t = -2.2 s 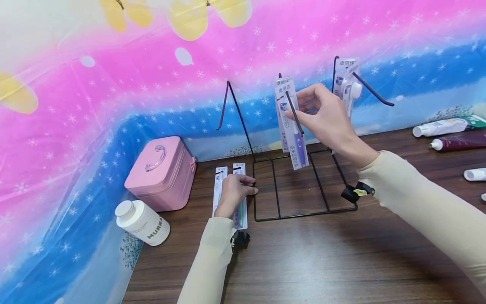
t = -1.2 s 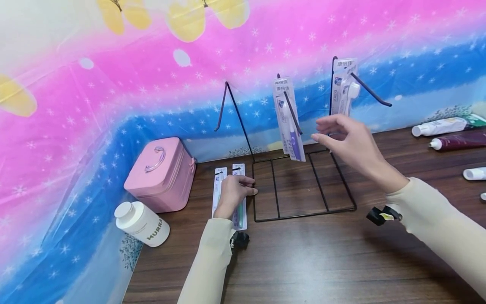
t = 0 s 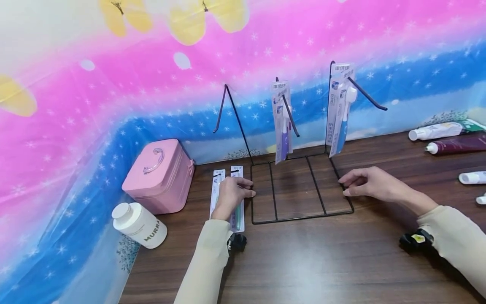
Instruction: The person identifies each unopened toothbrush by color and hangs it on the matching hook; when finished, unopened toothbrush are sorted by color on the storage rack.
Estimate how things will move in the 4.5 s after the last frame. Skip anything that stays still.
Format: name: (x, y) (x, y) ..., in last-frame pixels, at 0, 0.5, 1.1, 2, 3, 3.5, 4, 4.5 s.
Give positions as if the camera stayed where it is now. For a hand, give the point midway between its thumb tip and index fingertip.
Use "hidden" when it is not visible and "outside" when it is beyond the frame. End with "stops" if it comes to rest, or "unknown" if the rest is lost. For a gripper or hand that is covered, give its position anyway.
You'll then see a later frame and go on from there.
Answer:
green toothbrush in blister pack: (237, 199) (237, 199) (237, 199) (237, 199) (239, 191) (250, 174) (243, 169) (225, 173)
left hand: (249, 187) (248, 184) (232, 167) (233, 177) (236, 163) (247, 148) (234, 147) (214, 150)

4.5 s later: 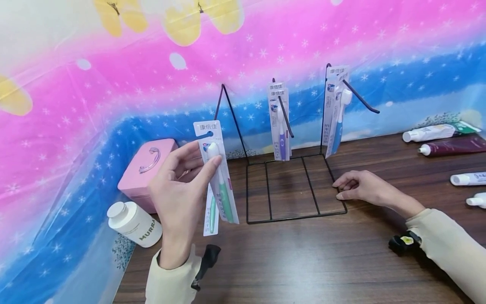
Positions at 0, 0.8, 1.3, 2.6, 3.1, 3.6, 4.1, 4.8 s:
green toothbrush in blister pack: (218, 173) (224, 162) (229, 140) (233, 126) stops
left hand: (207, 150) (211, 140) (216, 122) (210, 145) (209, 170) (210, 180) (212, 180) (213, 173)

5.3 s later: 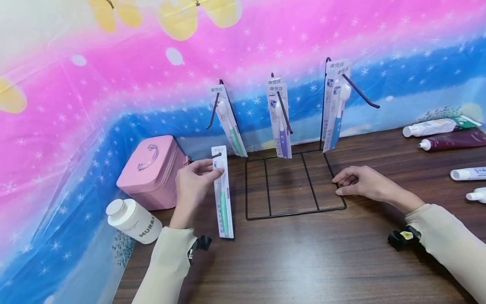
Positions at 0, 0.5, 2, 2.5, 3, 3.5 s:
green toothbrush in blister pack: (222, 193) (228, 185) (217, 166) (219, 162) (222, 146) (225, 135)
left hand: (215, 164) (224, 158) (206, 144) (206, 142) (211, 130) (214, 120)

